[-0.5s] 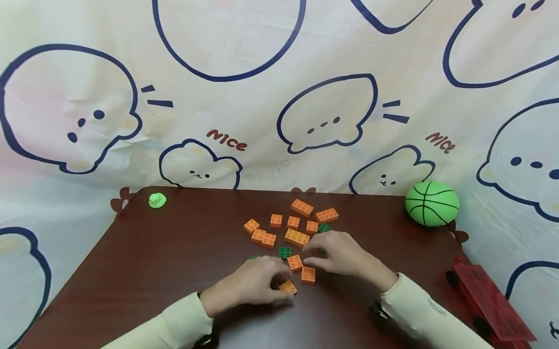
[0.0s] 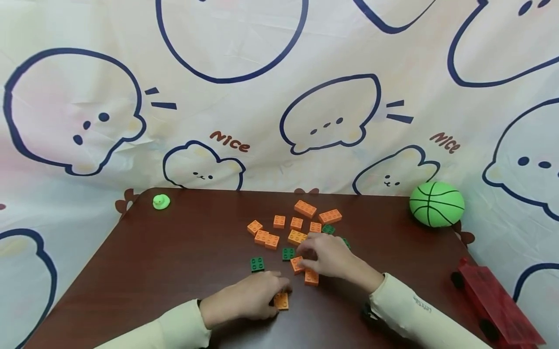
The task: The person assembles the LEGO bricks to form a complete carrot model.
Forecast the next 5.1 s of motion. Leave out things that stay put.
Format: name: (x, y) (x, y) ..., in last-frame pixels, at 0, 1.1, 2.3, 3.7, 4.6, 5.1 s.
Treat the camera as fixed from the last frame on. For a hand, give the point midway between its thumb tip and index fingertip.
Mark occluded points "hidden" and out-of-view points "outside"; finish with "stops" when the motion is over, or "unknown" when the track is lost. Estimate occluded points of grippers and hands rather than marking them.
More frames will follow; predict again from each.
small yellow-orange square brick: (281, 301) (299, 295) (299, 306) hidden hidden hidden
long yellow-orange brick: (298, 238) (303, 236) (303, 294) (296, 298) (299, 300) (300, 300)
left hand: (280, 306) (292, 301) (293, 304) (288, 305) (289, 265) (295, 211)
right hand: (291, 259) (298, 240) (297, 299) (294, 305) stops

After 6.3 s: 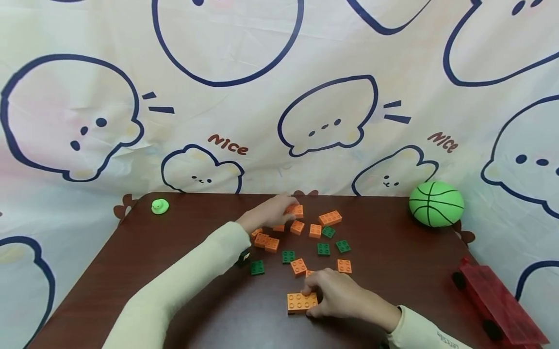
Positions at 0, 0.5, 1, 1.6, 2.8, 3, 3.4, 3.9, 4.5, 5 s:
long orange brick: (294, 210) (278, 254) (275, 298) (285, 300) stops
left hand: (294, 213) (283, 256) (281, 300) (290, 300) (288, 298) (288, 298) (291, 298) stops

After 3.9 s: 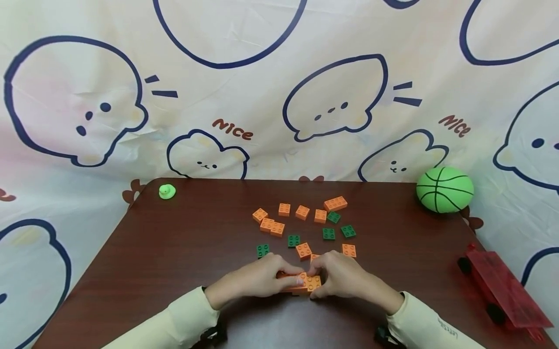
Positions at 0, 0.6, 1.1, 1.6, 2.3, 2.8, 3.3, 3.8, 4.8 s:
long orange brick: (335, 204) (335, 204) (335, 204) (335, 204) (335, 204) (333, 203) (335, 200) (337, 214) (319, 273)
right hand: (304, 290) (303, 291) (302, 288) (301, 282) (328, 211) (325, 203) (327, 202) (323, 216) (306, 278)

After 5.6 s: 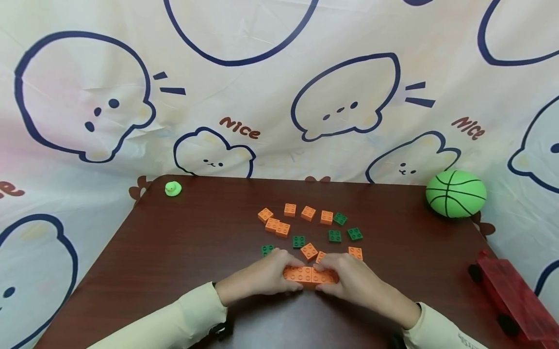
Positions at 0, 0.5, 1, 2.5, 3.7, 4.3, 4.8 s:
small orange square brick: (266, 214) (266, 214) (266, 214) (260, 218) (283, 265) stops
left hand: (302, 281) (302, 281) (302, 282) (258, 221) (282, 269) (288, 273) (290, 265)

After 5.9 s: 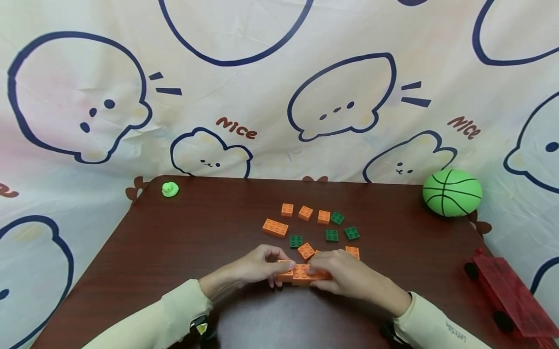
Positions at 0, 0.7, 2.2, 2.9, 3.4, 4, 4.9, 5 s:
long yellow-orange brick: (302, 283) (302, 284) (314, 286) stops
small orange square brick: (352, 252) (352, 252) (352, 253) (334, 271) stops
left hand: (288, 269) (289, 268) (307, 277) stops
right hand: (304, 283) (305, 285) (343, 255) (326, 274) (324, 275) (324, 272) stops

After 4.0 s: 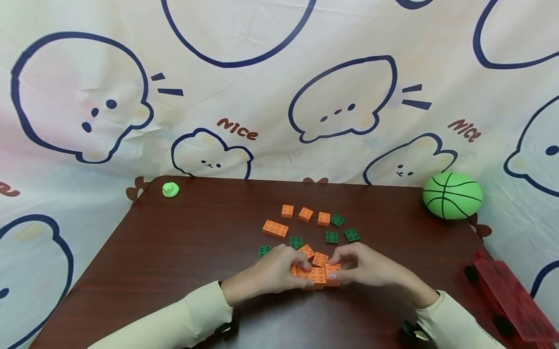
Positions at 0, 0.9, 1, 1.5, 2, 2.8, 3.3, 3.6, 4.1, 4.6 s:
small orange square brick: (321, 260) (321, 260) (321, 260) (321, 260) (321, 260) (302, 239) (298, 263) (300, 263) (299, 267) (298, 269)
left hand: (308, 280) (307, 280) (307, 280) (306, 280) (316, 251) (303, 242) (300, 266) (302, 267) (298, 271) (298, 272)
right hand: (324, 274) (324, 271) (324, 270) (316, 275) (317, 283) (316, 282) (312, 275) (311, 276) (311, 277) (312, 281)

